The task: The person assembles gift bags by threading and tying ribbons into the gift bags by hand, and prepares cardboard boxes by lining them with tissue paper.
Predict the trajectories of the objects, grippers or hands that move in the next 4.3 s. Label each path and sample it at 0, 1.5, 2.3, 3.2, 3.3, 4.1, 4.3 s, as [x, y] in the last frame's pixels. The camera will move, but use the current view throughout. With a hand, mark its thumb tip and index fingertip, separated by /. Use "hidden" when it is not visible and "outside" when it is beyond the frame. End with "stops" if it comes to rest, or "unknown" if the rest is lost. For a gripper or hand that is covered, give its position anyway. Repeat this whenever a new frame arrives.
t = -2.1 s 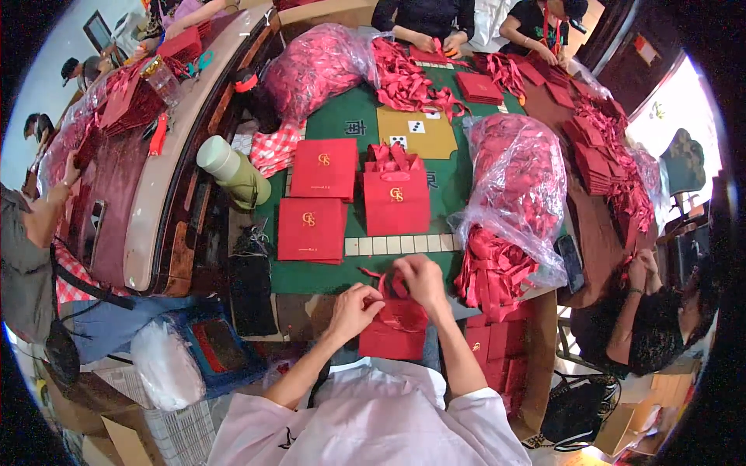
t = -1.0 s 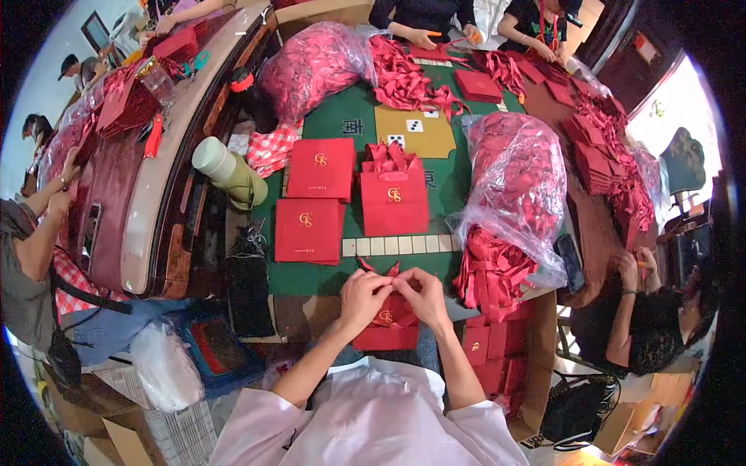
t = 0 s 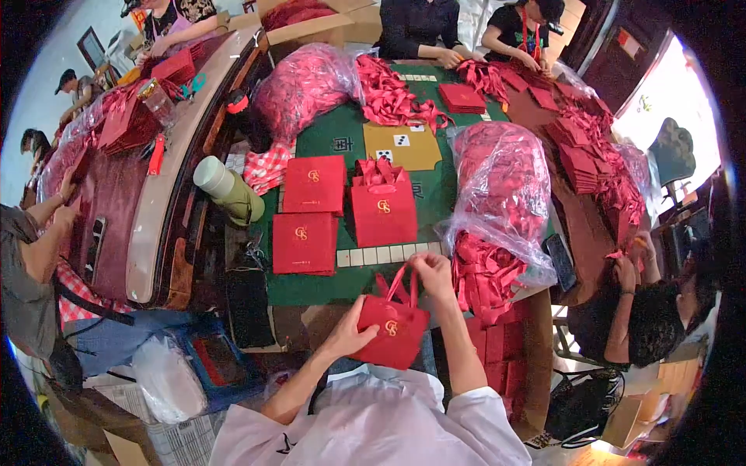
red gift bag with gold logo: [389, 333] [388, 220] stops
red gift bag with gold logo: [303, 242] [303, 242] [303, 242] [327, 273] [338, 287] [361, 318] [361, 322]
red satin ribbon: [408, 275] [382, 185] stops
red satin ribbon: hidden hidden [372, 315] [378, 325] [380, 328] [375, 294] [375, 296]
left hand: [377, 327]/[371, 296] [362, 218]/[346, 201] [367, 295]/[371, 289] [339, 307]/[346, 285] [353, 324]/[360, 303] [366, 302]/[362, 286] [365, 302]/[363, 291]
right hand: [412, 258]/[409, 260] [447, 298]/[454, 294] [365, 329]/[364, 324] [389, 303]/[392, 300] [392, 303]/[393, 300] [380, 297]/[382, 293] [379, 299]/[383, 295]

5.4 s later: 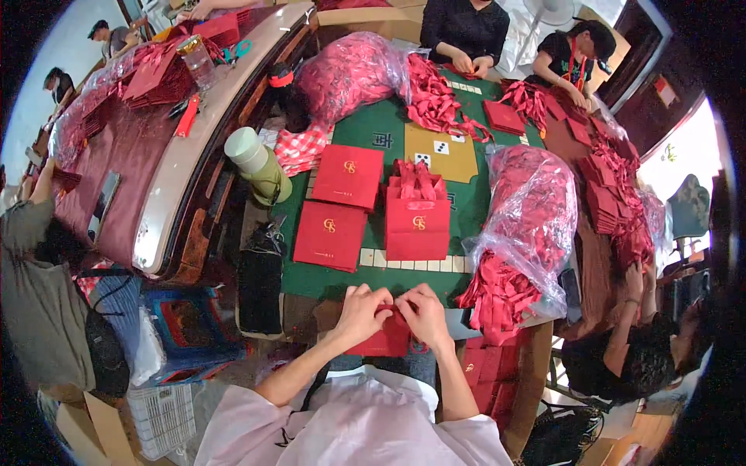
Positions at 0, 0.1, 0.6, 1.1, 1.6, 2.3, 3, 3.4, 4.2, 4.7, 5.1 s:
red gift bag with gold logo: [380, 327] [374, 327] [371, 324] [366, 324] [374, 315] [372, 313] [373, 312] [371, 319] [369, 323] stops
red satin ribbon: [408, 332] [411, 337] [411, 337] [396, 327] [402, 323] [411, 308] [410, 309] [412, 309] [399, 307] [396, 305] [373, 303]
left hand: [389, 313]/[386, 304] [390, 313]/[389, 306] [392, 316]/[391, 313] [375, 309]/[371, 302] [389, 293]/[388, 284] [364, 333]/[368, 327] [360, 317]/[362, 304] [356, 299]/[359, 284] [351, 302]/[352, 296] [349, 303]/[352, 298] [357, 308]/[348, 299]
right hand: [401, 302]/[401, 301] [400, 306]/[400, 306] [394, 304]/[396, 306] [409, 307]/[413, 300] [402, 329]/[402, 329] [418, 316]/[423, 313] [372, 321]/[375, 316] [370, 307]/[376, 305] [361, 311]/[368, 313] [357, 313]/[363, 313] [372, 311]/[374, 301]

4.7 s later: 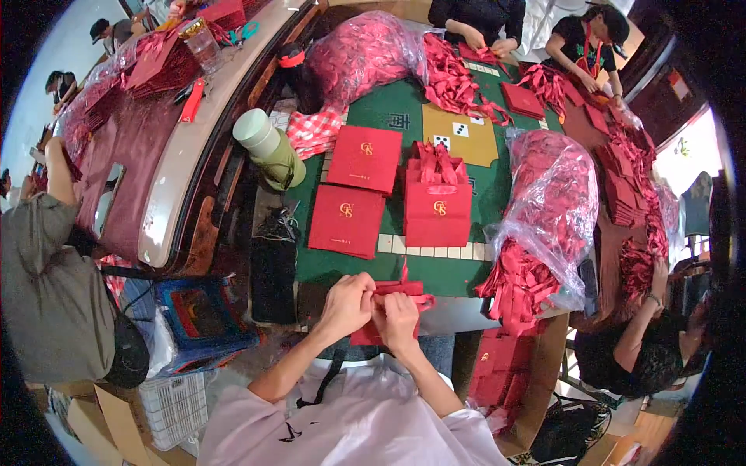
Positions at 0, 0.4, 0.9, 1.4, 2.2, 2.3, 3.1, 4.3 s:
red gift bag with gold logo: [386, 313] [384, 315] [383, 323] [382, 325] [387, 332] [388, 332] [391, 328] [391, 313]
red satin ribbon: [415, 295] [392, 293] [405, 337] [392, 324] [399, 322] [399, 322] [407, 334] [438, 279]
left hand: [367, 292]/[369, 287] [374, 298]/[366, 288] [381, 309]/[378, 307] [378, 296]/[373, 291] [393, 290]/[389, 285] [394, 290]/[390, 286] [399, 295]/[399, 288] [373, 326]/[374, 307]
right hand: [374, 303]/[381, 302] [391, 300]/[393, 290] [390, 299]/[388, 298] [409, 271]/[415, 270] [404, 287]/[406, 285] [404, 286]/[406, 284] [411, 284]/[412, 283] [403, 292]/[406, 281]

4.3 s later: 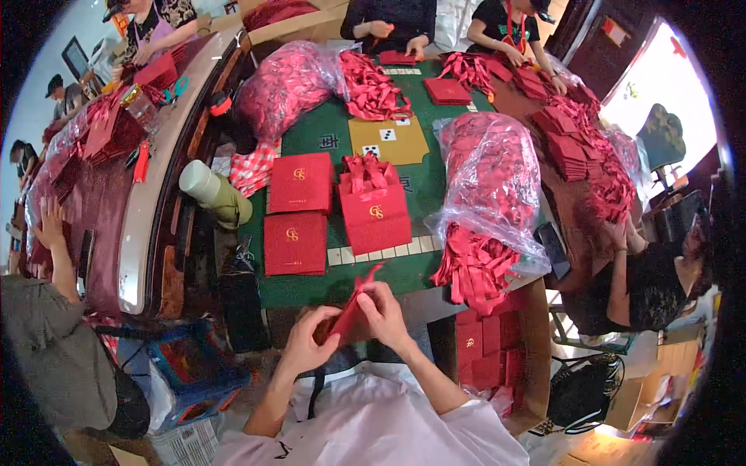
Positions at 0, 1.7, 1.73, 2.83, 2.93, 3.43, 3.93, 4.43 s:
red satin ribbon: [369, 275] [345, 269] stops
left hand: [338, 335]/[334, 317] [358, 302]/[362, 299] [357, 302]/[360, 300] [358, 314]/[352, 297] [362, 313]/[353, 301] [360, 307]/[361, 299] [358, 310]/[360, 301] [364, 312]/[360, 307]
right hand: [359, 297]/[361, 287] [374, 335]/[376, 330] [377, 328]/[379, 323] [388, 321]/[392, 317] [382, 319]/[386, 315] [378, 317]/[381, 315] [371, 316]/[374, 312] [374, 308]/[377, 304]

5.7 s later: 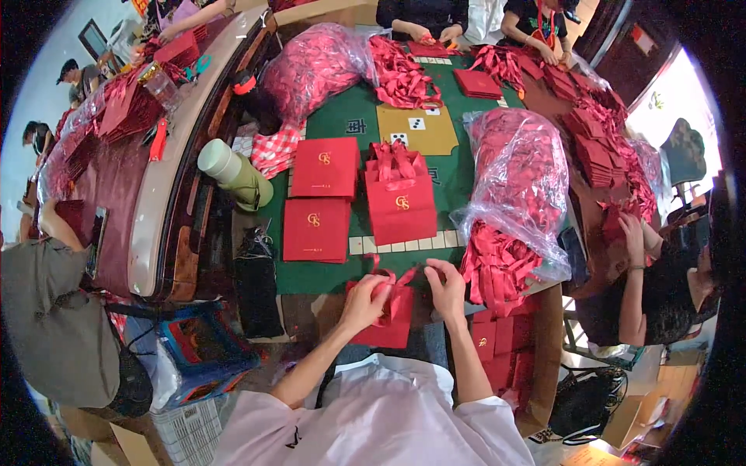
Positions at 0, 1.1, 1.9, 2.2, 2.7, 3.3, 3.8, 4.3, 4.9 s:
left hand: [389, 285]/[388, 280] [361, 298]/[361, 286] [362, 298]/[362, 296] [364, 301]/[364, 299] [364, 302]/[365, 298] [362, 298]/[362, 296] [363, 301]/[364, 298] [363, 300]/[364, 296] [366, 305]/[369, 302]
right hand: [428, 269]/[429, 268] [376, 304]/[380, 302] [366, 308]/[374, 311] [369, 309]/[376, 310] [373, 313]/[380, 313] [372, 313]/[379, 312] [374, 312]/[380, 312] [371, 311]/[379, 310] [377, 311]/[385, 308]

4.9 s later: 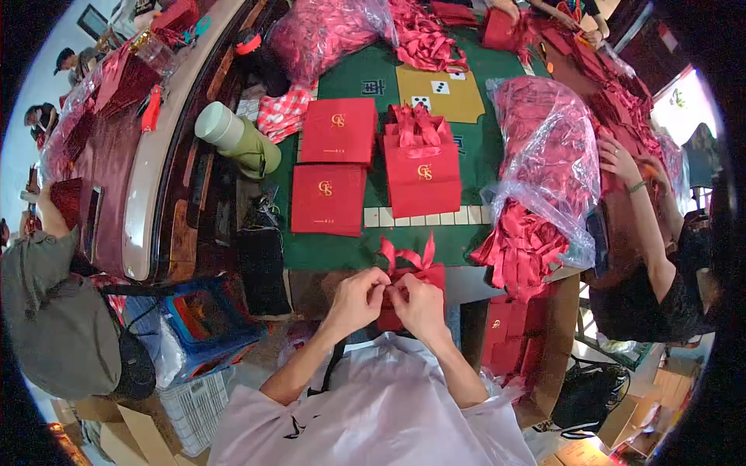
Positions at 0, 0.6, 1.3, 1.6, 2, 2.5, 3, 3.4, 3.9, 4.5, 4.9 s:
red gift bag with gold logo: [409, 299] [409, 302] [402, 306] [401, 303] [400, 303] [399, 302] [407, 295] [396, 307] [412, 174] [415, 192] [415, 191]
red satin ribbon: [390, 249] [390, 249] [390, 249] [390, 249] [390, 249] [390, 249] [418, 258] [416, 251] [399, 117] [408, 135] [408, 135]
red satin ribbon: [422, 263] [420, 293] [411, 294] [408, 294] [405, 298] [405, 296] [422, 291] [426, 253] [416, 137] [419, 152] [419, 152]
left hand: [381, 284]/[384, 280] [397, 296]/[396, 288] [389, 277]/[384, 271] [392, 262]/[383, 252] [395, 255]/[391, 252] [401, 261]/[398, 258] [394, 291]/[388, 259] [383, 302]/[380, 271] [396, 176]/[375, 143] [389, 202]/[363, 171] [356, 244]/[332, 205]
right hand: [392, 290]/[401, 288] [404, 277]/[405, 275] [429, 244]/[431, 245] [431, 249]/[444, 252] [413, 257]/[416, 252] [409, 255]/[409, 253] [431, 235]/[431, 239] [436, 229]/[435, 226] [437, 277]/[440, 270] [467, 264]/[478, 258] [453, 269]/[457, 268]

